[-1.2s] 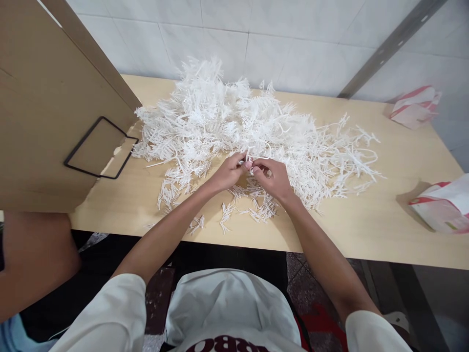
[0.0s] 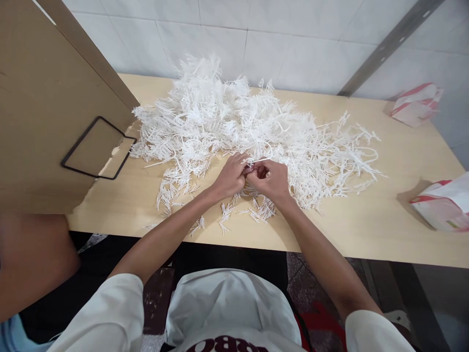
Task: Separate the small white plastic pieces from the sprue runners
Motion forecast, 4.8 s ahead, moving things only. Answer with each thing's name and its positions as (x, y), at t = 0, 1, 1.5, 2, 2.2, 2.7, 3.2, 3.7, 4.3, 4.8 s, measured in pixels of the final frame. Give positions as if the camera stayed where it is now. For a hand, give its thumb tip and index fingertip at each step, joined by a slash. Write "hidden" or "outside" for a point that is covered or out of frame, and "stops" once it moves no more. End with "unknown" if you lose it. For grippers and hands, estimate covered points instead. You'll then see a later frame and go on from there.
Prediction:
white branched plastic sprue runner: (251, 166) (247, 159) (248, 160) (248, 163) (249, 163) (250, 162) (246, 160) (243, 158) (249, 160) (266, 159)
left hand: (242, 174)/(249, 172) (256, 158)/(252, 160) (257, 160)/(252, 163) (253, 164)/(250, 172) (252, 165)/(249, 171) (253, 163)/(246, 170) (256, 161)/(248, 169) (250, 155)/(246, 161) (249, 156)/(247, 155) (256, 166)/(255, 141)
right hand: (252, 173)/(254, 176) (256, 162)/(251, 159) (256, 164)/(248, 158) (258, 167)/(253, 168) (256, 169)/(253, 169) (261, 161)/(260, 169) (251, 164)/(250, 167) (255, 165)/(252, 176) (249, 174)/(255, 144) (261, 159)/(252, 165)

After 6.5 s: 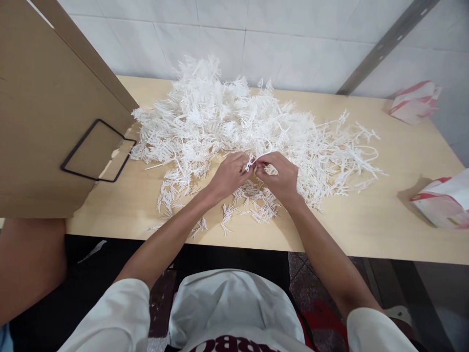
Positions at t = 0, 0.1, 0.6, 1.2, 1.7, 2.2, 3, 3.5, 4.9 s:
white branched plastic sprue runner: (252, 164) (253, 163) (248, 160) (242, 152) (243, 156) (246, 165) (247, 163) (239, 154) (258, 156)
left hand: (253, 165)/(249, 170) (252, 166)/(250, 170) (257, 159)/(254, 162) (251, 155)/(246, 152) (252, 156)/(246, 156) (245, 171)/(246, 168) (256, 161)/(246, 167) (245, 146)/(240, 152) (244, 156)/(244, 161)
right hand: (261, 164)/(253, 164) (261, 165)/(252, 167) (254, 164)/(251, 159) (254, 165)/(251, 154) (248, 168)/(248, 160) (253, 173)/(252, 176) (249, 171)/(249, 174) (247, 173)/(246, 165) (269, 151)/(269, 158)

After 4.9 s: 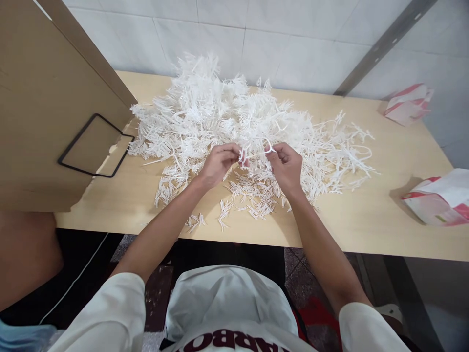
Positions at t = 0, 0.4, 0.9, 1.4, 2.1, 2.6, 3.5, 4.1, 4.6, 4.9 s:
white branched plastic sprue runner: (255, 153) (240, 169) (251, 151) (251, 152) (246, 149) (248, 156) (247, 162) stops
left hand: (241, 153)/(242, 158) (247, 140)/(250, 167) (238, 154)/(247, 144) (238, 152)/(238, 139) (253, 154)/(253, 144) (252, 156)/(248, 163) (253, 160)/(250, 166) (249, 157)/(245, 163) (251, 159)/(246, 165) (254, 161)/(250, 167)
right hand: (266, 147)/(266, 155) (248, 167)/(248, 167) (265, 154)/(268, 145) (261, 158)/(273, 147) (262, 154)/(259, 145) (258, 155)/(258, 154) (258, 150)/(255, 158) (254, 155)/(253, 154) (262, 149)/(257, 156) (254, 156)/(252, 161)

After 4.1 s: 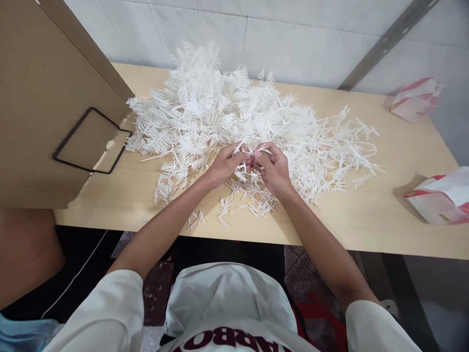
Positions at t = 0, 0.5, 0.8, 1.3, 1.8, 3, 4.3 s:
right hand: (256, 152)/(255, 151) (264, 145)/(258, 152) (256, 152)/(253, 157) (256, 150)/(254, 163) (256, 148)/(255, 164) (253, 154)/(252, 150) (252, 159)/(253, 159)

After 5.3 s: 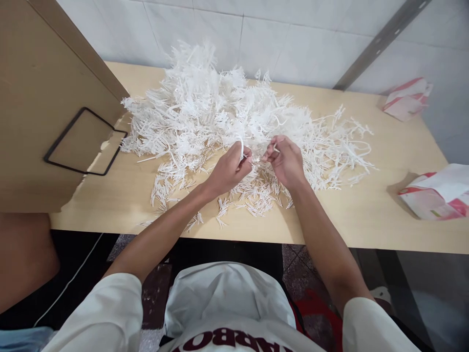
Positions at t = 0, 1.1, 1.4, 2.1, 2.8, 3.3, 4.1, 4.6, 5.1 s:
white branched plastic sprue runner: (243, 154) (239, 151) (240, 150) (241, 152) (246, 156) (239, 152) (231, 146) (243, 153) (247, 158)
left hand: (251, 159)/(248, 160) (247, 144)/(247, 144) (257, 156)/(246, 153) (249, 156)/(246, 149) (252, 160)/(245, 165) (247, 146)/(245, 151) (239, 147)/(238, 150) (251, 152)/(246, 158) (244, 161)/(246, 158)
right hand: (279, 135)/(268, 143) (246, 161)/(250, 160) (251, 158)/(249, 160) (246, 160)/(247, 146) (251, 155)/(251, 161) (257, 150)/(250, 151) (248, 163)/(251, 171) (247, 160)/(249, 165) (251, 165)/(249, 168)

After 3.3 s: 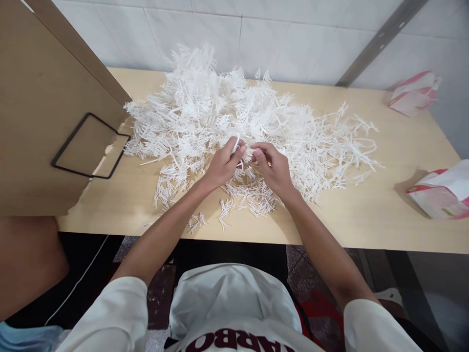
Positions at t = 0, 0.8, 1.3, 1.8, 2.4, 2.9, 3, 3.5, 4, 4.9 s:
white branched plastic sprue runner: (240, 153) (231, 147) (244, 154) (248, 159) (243, 154) (242, 154) (243, 154) (244, 157) (243, 154) (241, 153)
left hand: (247, 147)/(245, 152) (240, 147)/(239, 151) (251, 153)/(246, 158) (245, 162)/(247, 158) (253, 158)/(249, 154) (250, 159)/(250, 159) (252, 159)/(252, 160) (243, 160)/(241, 162) (249, 154)/(247, 157) (250, 153)/(246, 155)
right hand: (257, 150)/(251, 151) (249, 163)/(252, 171) (248, 161)/(249, 166) (252, 165)/(250, 168) (251, 155)/(250, 155) (249, 157)/(251, 157) (251, 157)/(252, 159) (253, 160)/(255, 163) (248, 160)/(247, 158) (253, 155)/(250, 155)

